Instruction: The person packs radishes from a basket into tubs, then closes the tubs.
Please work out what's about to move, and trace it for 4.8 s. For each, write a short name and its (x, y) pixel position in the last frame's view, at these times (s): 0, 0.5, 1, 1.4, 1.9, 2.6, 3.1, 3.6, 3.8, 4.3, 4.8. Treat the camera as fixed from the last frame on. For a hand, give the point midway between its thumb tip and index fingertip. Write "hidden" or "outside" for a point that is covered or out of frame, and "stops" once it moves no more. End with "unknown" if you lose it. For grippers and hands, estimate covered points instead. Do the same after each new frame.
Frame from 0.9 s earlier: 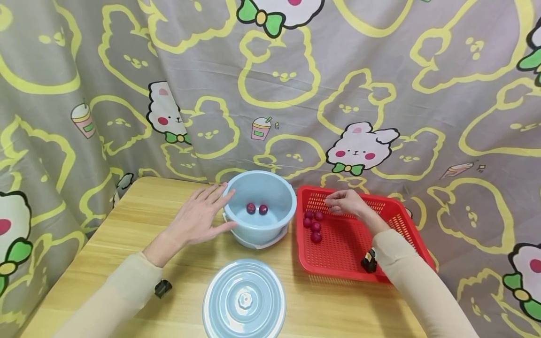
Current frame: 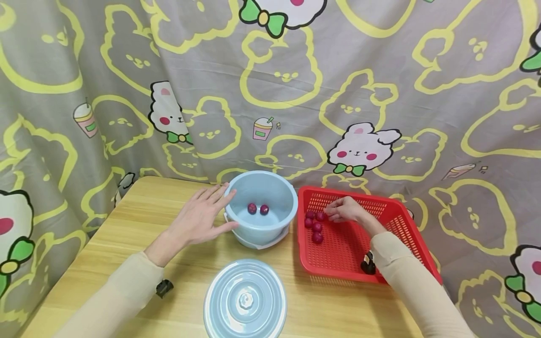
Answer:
small red radish: (320, 216) (320, 216) (320, 216) (319, 217) (320, 216) (322, 210) (320, 201) (317, 194) (314, 191) (298, 189) (278, 192)
right hand: (327, 212) (325, 215) (323, 218) (319, 221) (320, 220) (323, 211) (323, 205) (319, 197) (315, 195) (300, 192) (281, 195)

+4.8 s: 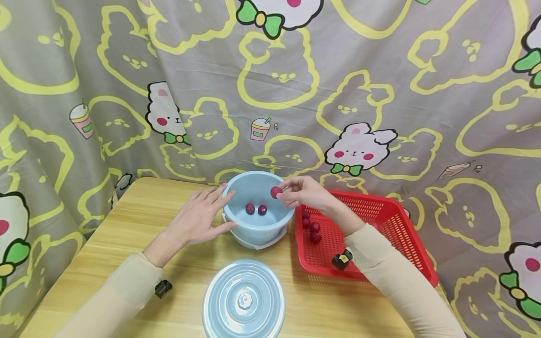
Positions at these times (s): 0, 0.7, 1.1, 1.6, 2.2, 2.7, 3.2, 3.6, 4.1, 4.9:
small red radish: (276, 192) (264, 197) (257, 201) (273, 222) stops
right hand: (279, 195) (264, 199) (261, 202) (261, 203) (264, 201) (273, 198) (296, 197) (311, 201) (317, 206) (318, 210)

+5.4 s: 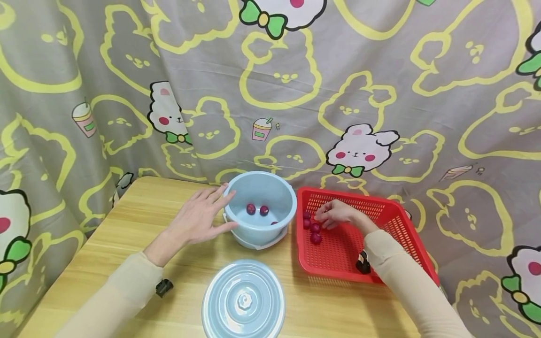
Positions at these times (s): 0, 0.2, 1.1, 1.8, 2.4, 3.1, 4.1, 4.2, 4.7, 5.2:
small red radish: (315, 228) (315, 228) (316, 227) (319, 224) (320, 213) (320, 202) (296, 196) (294, 196) (278, 199) (267, 203)
right hand: (317, 220) (316, 222) (314, 228) (320, 222) (321, 212) (322, 200) (297, 194) (294, 194) (278, 197) (267, 202)

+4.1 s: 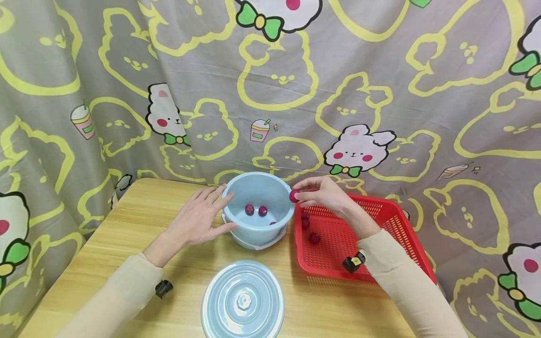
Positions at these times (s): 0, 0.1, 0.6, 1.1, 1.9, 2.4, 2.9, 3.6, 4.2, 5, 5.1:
small red radish: (294, 196) (292, 196) (276, 199) (265, 203) (266, 219) stops
right hand: (295, 194) (292, 194) (276, 197) (265, 202) (260, 204) (261, 203) (270, 198) (293, 199) (310, 206) (314, 218) (315, 219)

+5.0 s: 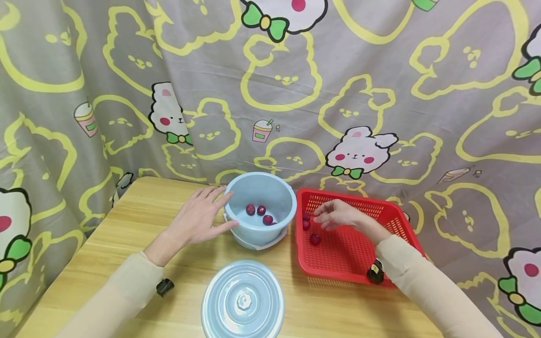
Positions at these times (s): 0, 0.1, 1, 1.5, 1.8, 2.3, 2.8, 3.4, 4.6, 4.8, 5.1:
small red radish: (315, 239) (315, 239) (315, 239) (315, 239) (315, 240) (315, 239) (316, 235) (320, 222) (304, 195) (298, 193) (288, 192)
right hand: (315, 219) (316, 220) (315, 229) (313, 236) (314, 241) (315, 240) (317, 236) (320, 222) (305, 195) (299, 192) (288, 191)

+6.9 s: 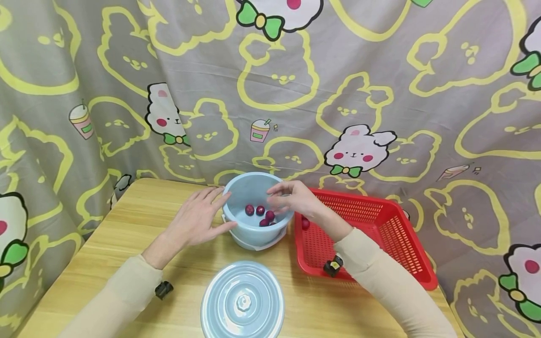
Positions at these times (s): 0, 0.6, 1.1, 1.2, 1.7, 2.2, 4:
right hand: (268, 198) (288, 195) (306, 196) (309, 197) (317, 202) (318, 206) (309, 226)

